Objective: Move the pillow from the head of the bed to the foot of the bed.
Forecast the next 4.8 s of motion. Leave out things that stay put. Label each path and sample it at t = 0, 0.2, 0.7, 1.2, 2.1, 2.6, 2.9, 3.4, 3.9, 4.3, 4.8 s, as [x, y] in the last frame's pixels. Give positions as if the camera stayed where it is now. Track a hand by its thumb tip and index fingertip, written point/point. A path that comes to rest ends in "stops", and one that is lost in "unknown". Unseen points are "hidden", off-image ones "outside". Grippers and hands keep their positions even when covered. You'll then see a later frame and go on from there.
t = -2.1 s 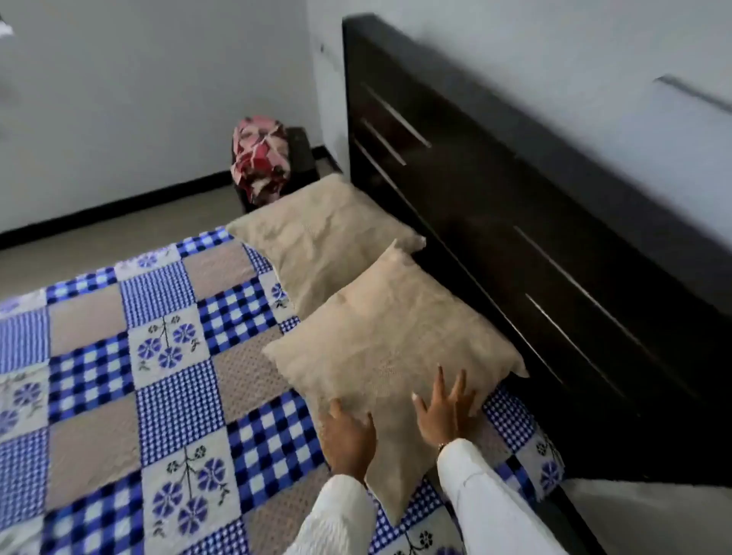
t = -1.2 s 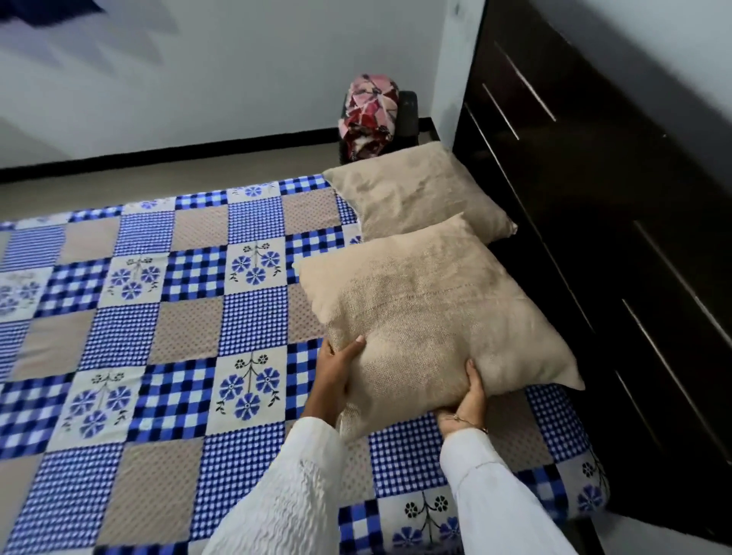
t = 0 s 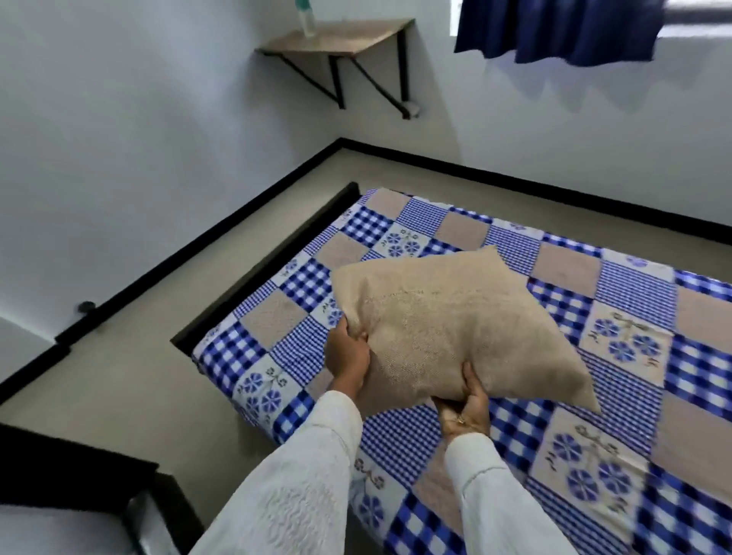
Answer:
beige pillow: [452, 326] [394, 292] [316, 293] [307, 305] [327, 317] stops
left hand: [361, 329]/[344, 316] [311, 300]/[302, 287] [257, 273]/[265, 266] [262, 307]/[275, 282] outside outside outside outside outside outside outside
right hand: [459, 362]/[456, 358] [396, 325]/[396, 319] [299, 321]/[306, 313] [284, 345]/[288, 356] outside outside outside outside outside outside outside

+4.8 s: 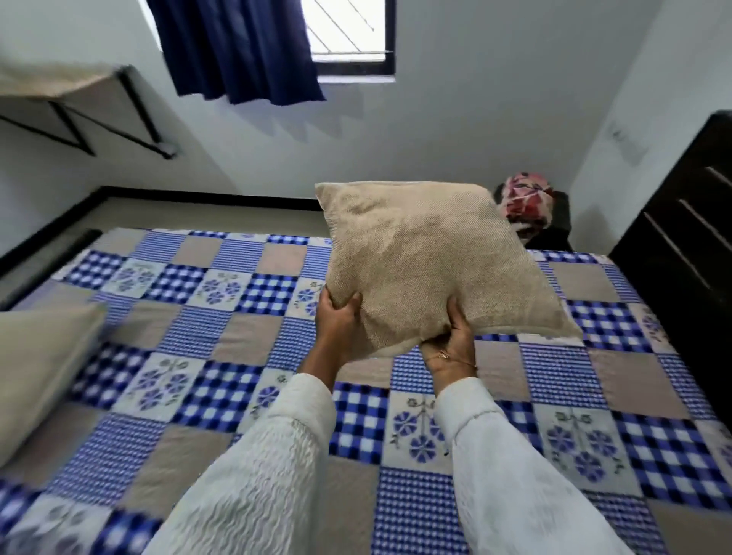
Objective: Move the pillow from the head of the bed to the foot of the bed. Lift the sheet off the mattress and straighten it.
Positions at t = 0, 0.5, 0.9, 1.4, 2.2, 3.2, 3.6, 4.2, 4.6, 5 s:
beige pillow: [432, 263] [181, 264] [83, 241] [58, 236] [22, 249] hidden hidden hidden hidden hidden
blue patchwork bedsheet: [355, 389] [355, 389] [355, 389] [355, 389] [355, 389] [355, 389] [355, 389] [355, 389] [355, 389] outside
left hand: [362, 294]/[341, 284] [107, 313]/[108, 292] [30, 283]/[29, 269] [12, 268]/[20, 257] [54, 293]/[73, 286] outside outside outside outside outside
right hand: [451, 292]/[434, 281] [159, 280]/[190, 280] [72, 251]/[101, 261] [36, 251]/[69, 259] [72, 289]/[61, 288] outside outside outside outside outside

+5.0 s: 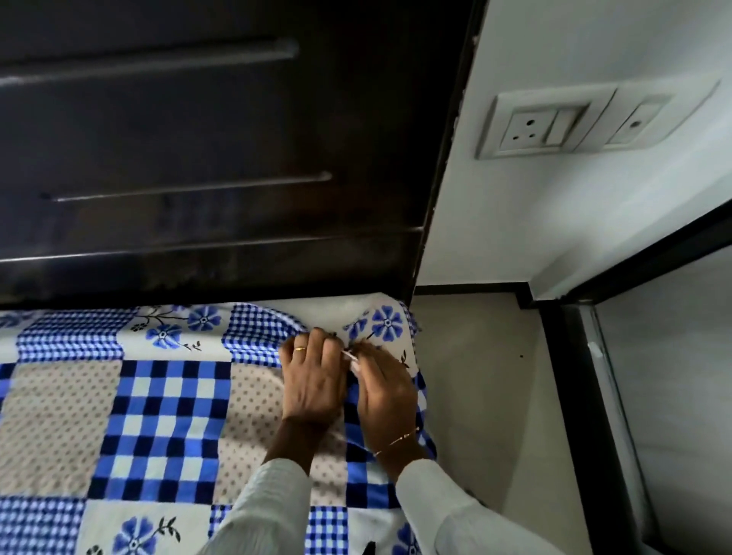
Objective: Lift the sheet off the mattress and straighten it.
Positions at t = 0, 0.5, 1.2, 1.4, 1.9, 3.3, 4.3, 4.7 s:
blue patchwork bedsheet: [183, 429] [179, 459] outside outside hidden hidden hidden hidden
left hand: [339, 353]/[334, 347] [338, 344]/[334, 338] [235, 430]/[226, 431] [209, 524]/[191, 506] unknown
right hand: [351, 355]/[350, 345] [373, 347]/[370, 324] [276, 449]/[271, 427] [225, 525]/[210, 466] outside unknown

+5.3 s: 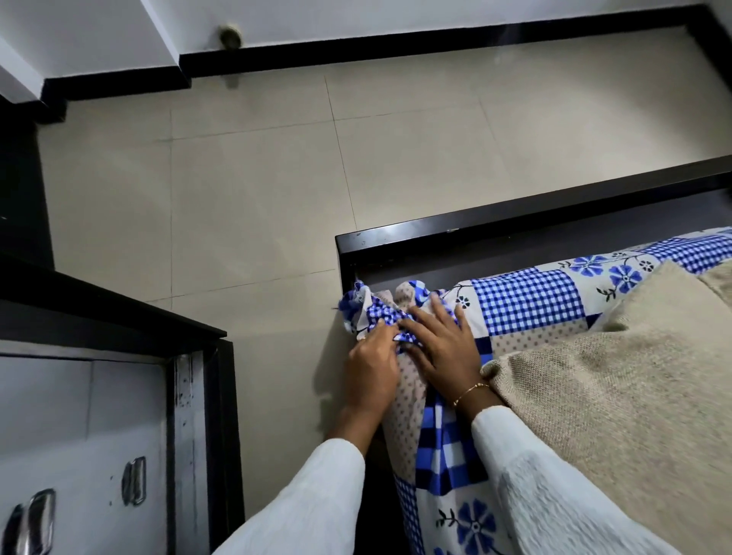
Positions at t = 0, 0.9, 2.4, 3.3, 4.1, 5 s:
blue patchwork bedsheet: [503, 332] [489, 365] [607, 297] stops
left hand: [391, 340]/[397, 333] [442, 344]/[433, 297] [495, 221]/[510, 186] outside outside outside
right hand: [404, 334]/[402, 315] [448, 347]/[447, 305] [508, 223]/[507, 214] [648, 9]/outside outside outside

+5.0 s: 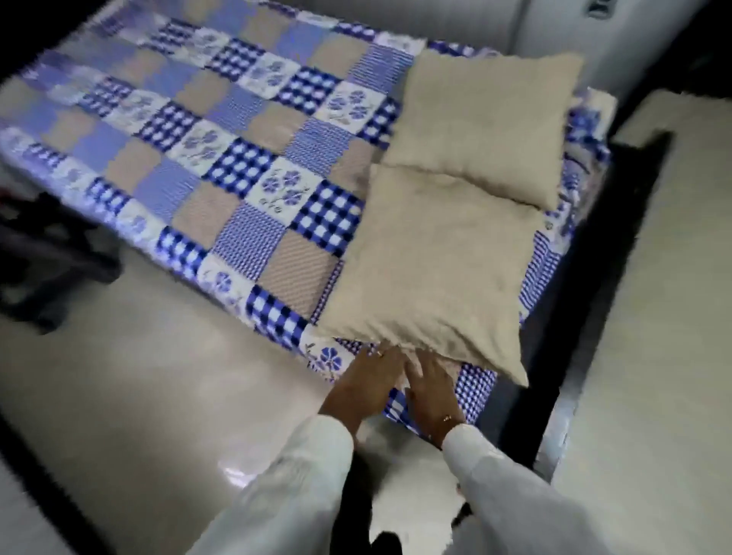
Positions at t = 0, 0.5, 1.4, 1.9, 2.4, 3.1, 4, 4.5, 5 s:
blue patchwork bedsheet: [240, 160] [240, 160] [381, 360] [381, 353] [368, 335] [348, 333] [219, 133] stops
left hand: [384, 390]/[401, 357] [435, 428]/[466, 428] [479, 402]/[470, 400] [469, 393]/[487, 398] [471, 372]/[481, 370] [422, 367]/[424, 362] [242, 211]/[263, 208] [13, 168]/[22, 166] outside
right hand: [410, 429]/[404, 378] [439, 458]/[460, 447] [479, 425]/[474, 418] [457, 397]/[479, 419] [455, 368]/[468, 360] [410, 365]/[430, 377] [267, 207]/[282, 169] [43, 179]/[39, 145] outside

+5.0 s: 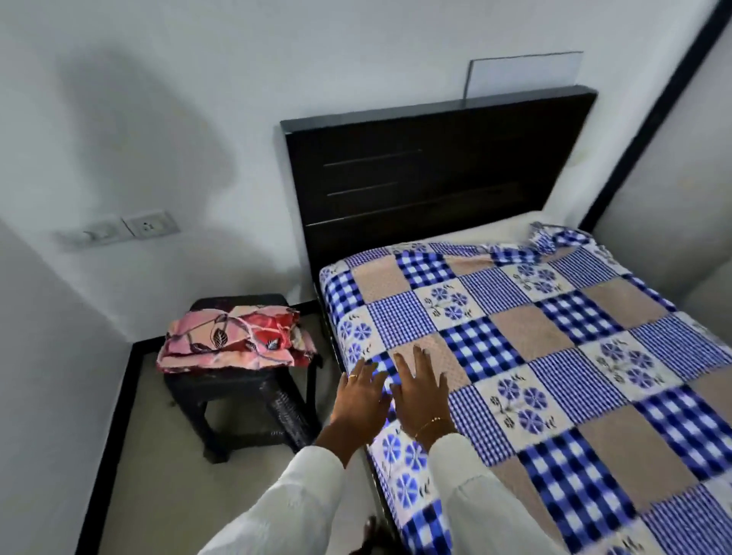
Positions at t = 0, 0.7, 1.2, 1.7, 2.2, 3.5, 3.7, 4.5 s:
blue patchwork bedsheet: [549, 383] [549, 383] [397, 280] [405, 268] [433, 283] [571, 469] stops
left hand: [388, 390]/[386, 371] [329, 283]/[328, 280] [326, 296]/[328, 293] [363, 265]/[365, 270] [369, 301]/[375, 299] outside outside unknown
right hand: [391, 378]/[397, 345] [346, 281]/[339, 260] [332, 286]/[328, 288] [371, 265]/[372, 267] [382, 280]/[379, 270] outside outside unknown

